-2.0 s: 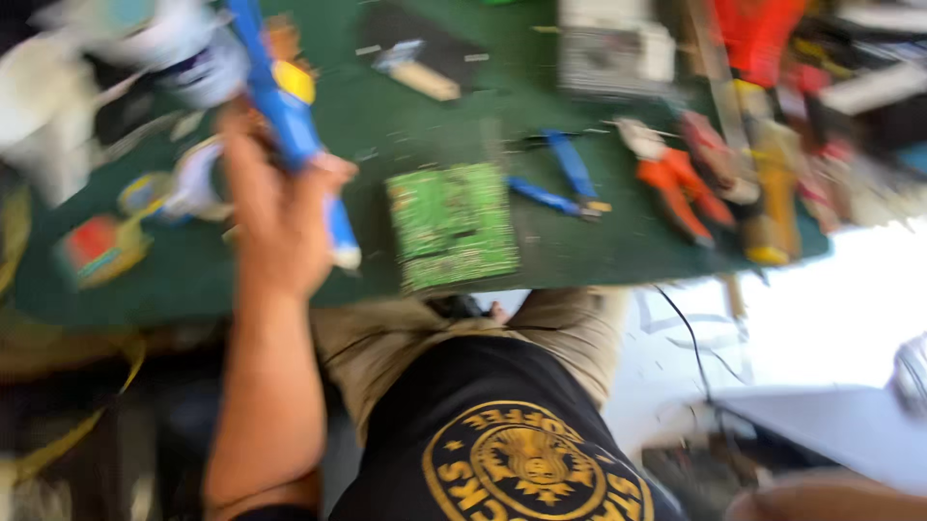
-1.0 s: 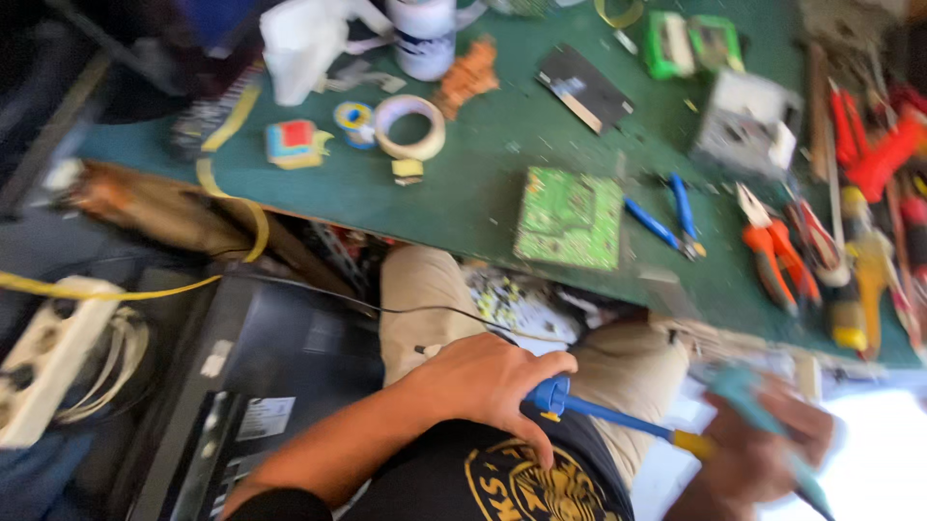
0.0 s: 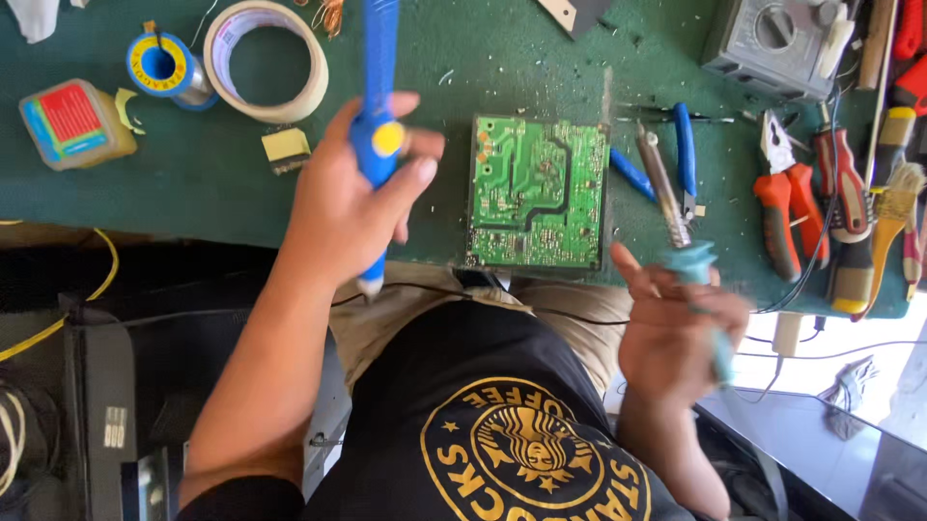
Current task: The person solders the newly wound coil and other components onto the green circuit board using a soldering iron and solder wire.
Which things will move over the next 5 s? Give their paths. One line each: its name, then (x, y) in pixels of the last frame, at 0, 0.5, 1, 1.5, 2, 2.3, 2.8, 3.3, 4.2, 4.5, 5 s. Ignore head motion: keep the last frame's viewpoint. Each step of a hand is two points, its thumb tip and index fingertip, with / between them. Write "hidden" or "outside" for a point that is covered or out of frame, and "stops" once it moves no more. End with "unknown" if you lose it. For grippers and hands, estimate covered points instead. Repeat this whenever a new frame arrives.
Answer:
blue and yellow desoldering pump: (377, 142) (421, 48) (377, 122) (392, 203) (402, 202) stops
teal-handled soldering iron: (691, 263) (758, 184) (731, 130) (734, 245) (641, 330) (637, 337) (631, 332) stops
square green circuit board: (537, 194) (580, 169) (561, 169) (531, 184) stops
small dark pump nozzle sleeve: (368, 300) (400, 246) (388, 297) hidden hidden hidden hidden hidden hidden hidden hidden
left hand: (424, 161)/(413, 109) (483, 94)/(465, 42) (460, 167)/(429, 88) (440, 228)/(423, 176) (450, 240)/(431, 177) stops
right hand: (691, 321)/(704, 306) (651, 225)/(739, 219) (646, 198)/(729, 158) (747, 287)/(783, 245) (660, 352)/(673, 341) (659, 360)/(666, 348) (653, 357)/(656, 341) (651, 354)/(654, 338) (648, 355)/(652, 337) stops

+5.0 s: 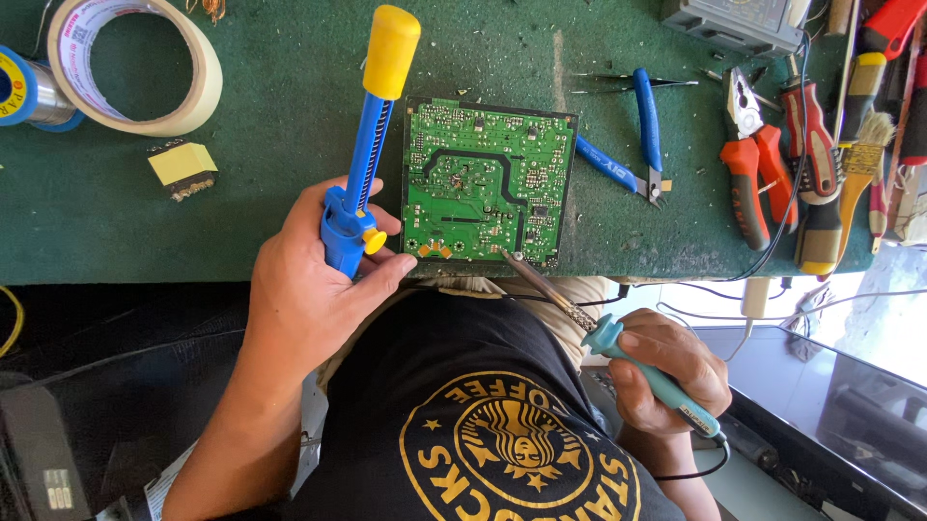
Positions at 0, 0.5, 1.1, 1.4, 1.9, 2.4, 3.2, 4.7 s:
blue and yellow desoldering pump: (348, 227) (365, 243) (301, 223) (310, 228) (518, 232) (522, 225) (542, 240) (576, 481)
teal-handled soldering iron: (605, 336) (618, 332) (617, 335) (620, 336) (621, 341) (621, 337) (618, 338) (650, 467)
left hand: (408, 260)/(375, 194) (418, 277)/(382, 210) (336, 262)/(317, 205) (216, 358)/(344, 145) (488, 394)/(534, 153) (503, 372)/(542, 160) (524, 376)/(554, 174) outside/(564, 450)
right hand: (621, 361)/(628, 341) (632, 355)/(642, 338) (632, 355)/(637, 341) (632, 355)/(638, 340) (625, 359)/(639, 346) (629, 358)/(639, 341) (621, 359)/(635, 343) outside/(684, 477)

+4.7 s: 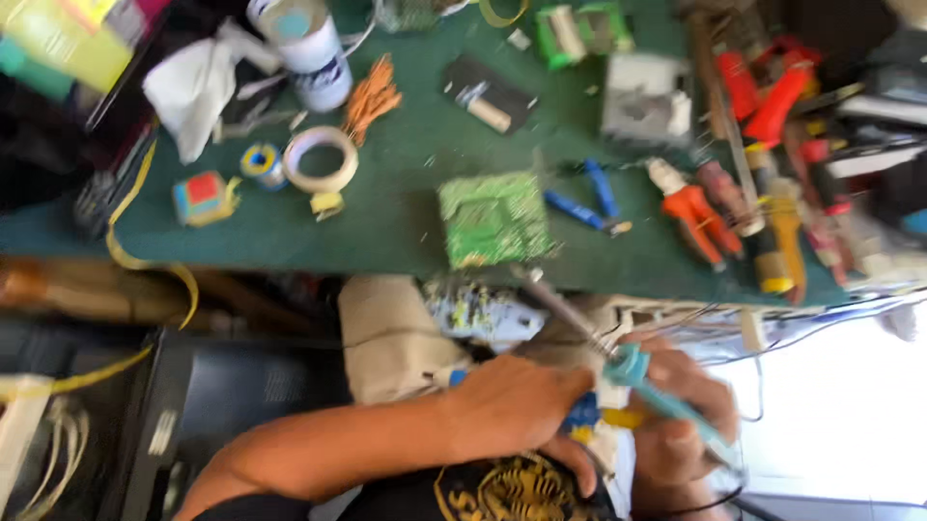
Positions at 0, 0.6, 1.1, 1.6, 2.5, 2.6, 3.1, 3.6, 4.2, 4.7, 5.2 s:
blue and yellow desoldering pump: (577, 410) (577, 402) (394, 172) (391, 145) stops
teal-handled soldering iron: (627, 366) (644, 376) (791, 317) (712, 306) (568, 285) (581, 288) (667, 290) (617, 301) (599, 290) stops
blue and yellow solder wire spool: (264, 165) (264, 165) (264, 165) (268, 143) (482, 311) (479, 311) (447, 246) (465, 252) (465, 255) stops
small dark pump nozzle sleeve: (429, 376) (424, 336) (392, 297) (358, 255) stops
left hand: (595, 492)/(569, 398) (574, 475)/(578, 373) (402, 206)/(385, 150) (285, 149)/(254, 114) (516, 298)/(504, 273) (512, 300)/(503, 273) (487, 235)/(456, 189) (495, 239)/(475, 194) (496, 243)/(477, 197) (498, 247)/(482, 200) (499, 251)/(484, 203)
right hand: (682, 436)/(662, 382) (713, 441)/(691, 396) (832, 367)/(823, 336) unknown

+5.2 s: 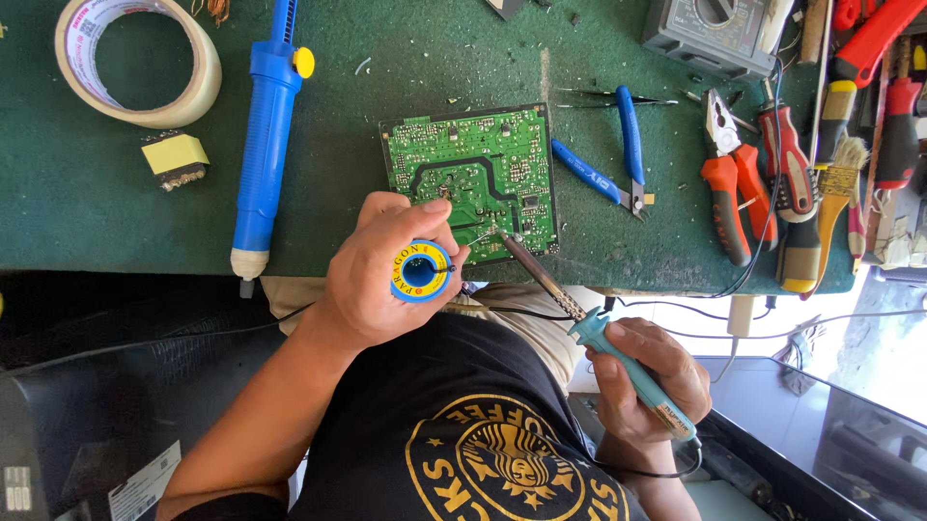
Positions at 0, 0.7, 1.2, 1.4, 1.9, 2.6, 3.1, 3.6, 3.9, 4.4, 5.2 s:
blue and yellow desoldering pump: (274, 78) (274, 78) (274, 78) (274, 78) (274, 78) (274, 78) (274, 78) (274, 78) (264, 82) (183, 214) (288, 130)
blue and yellow solder wire spool: (420, 271) (408, 274) (413, 275) (414, 275) (414, 274) (416, 275) (420, 273) (361, 191) (354, 186) stops
small dark pump nozzle sleeve: (246, 288) (246, 288) (246, 288) (246, 288) (246, 288) (246, 288) (246, 288) (246, 288) hidden hidden (482, 336)
left hand: (463, 261)/(445, 210) (454, 256)/(427, 212) (459, 263)/(438, 216) (460, 263)/(439, 215) (461, 264)/(440, 216) (462, 263)/(442, 218) (461, 258)/(446, 225) (395, 209)/(343, 140) (264, 170)/(234, 108) (167, 316)/(155, 124) (161, 151)/(348, 102)
right hand: (610, 356)/(615, 333) (611, 359)/(618, 335) (601, 356)/(606, 333) (602, 356)/(608, 332) (602, 355)/(609, 330) (602, 354)/(609, 328) (603, 354)/(610, 328) (597, 347)/(607, 327) stops

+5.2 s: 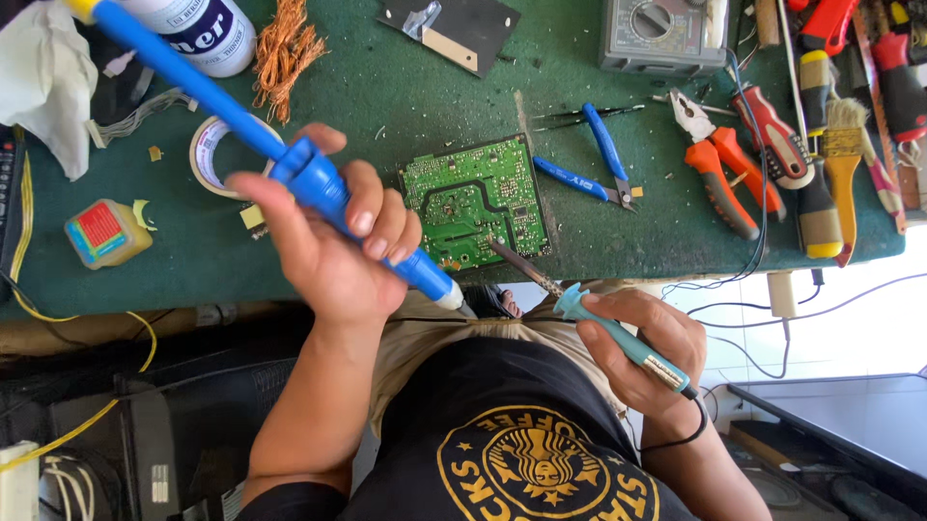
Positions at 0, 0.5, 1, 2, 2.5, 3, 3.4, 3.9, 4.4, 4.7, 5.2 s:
blue and yellow desoldering pump: (311, 177) (331, 137) (488, 307) hidden hidden (266, 411) (228, 390) (32, 440) (230, 363) (235, 367) (233, 383)
teal-handled soldering iron: (572, 302) (571, 300) (809, 278) outside outside outside hidden hidden hidden hidden hidden
small dark pump nozzle sleeve: (468, 311) (433, 271) hidden hidden hidden hidden (428, 394) (530, 375) (462, 387) hidden hidden
left hand: (235, 190)/(337, 149) (273, 124)/(347, 105) (520, 361)/(511, 284) unknown
right hand: (586, 325)/(592, 307) (579, 326)/(583, 308) (862, 364)/(831, 299) outside (467, 351)/(443, 319) (450, 434)/(454, 436) (440, 423)/(431, 382) (492, 403)/(491, 387) (444, 408)/(455, 391) (453, 392)/(452, 380) (468, 370)/(455, 357)

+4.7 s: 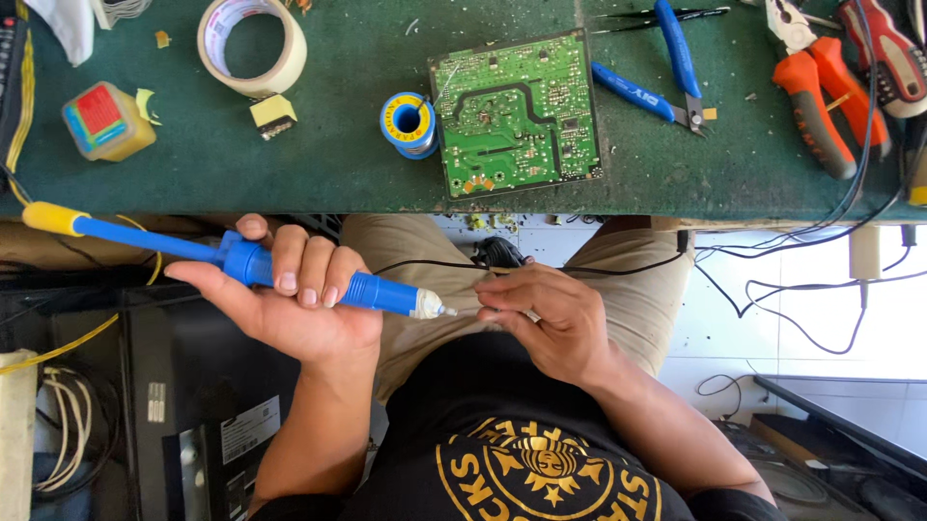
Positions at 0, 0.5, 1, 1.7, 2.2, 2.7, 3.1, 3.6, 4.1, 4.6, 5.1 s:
blue and yellow desoldering pump: (248, 260) (244, 275) (380, 291) (436, 279) (435, 275) (434, 278) (435, 277) (432, 277) (425, 281) (284, 285) (288, 281)
small dark pump nozzle sleeve: hidden hidden hidden hidden (500, 292) hidden hidden hidden hidden (527, 282) (496, 315)
left hand: (181, 283)/(256, 235) (180, 296)/(253, 246) (405, 317)/(411, 275) (493, 304)/(473, 262) (492, 296)/(474, 255) (487, 294)/(471, 259) (485, 292)/(471, 260) (485, 295)/(466, 255) (474, 292)/(458, 260) (228, 305)/(292, 255) (231, 319)/(301, 247)
right hand: (485, 319)/(484, 306) (503, 296)/(489, 281) (497, 304)/(496, 292) (493, 301)/(490, 284) (498, 294)/(495, 281) (495, 302)/(504, 292) (506, 291)/(496, 270) (506, 297)/(497, 282) (509, 289)/(499, 278) (529, 287)/(522, 275) (508, 311)/(502, 302)

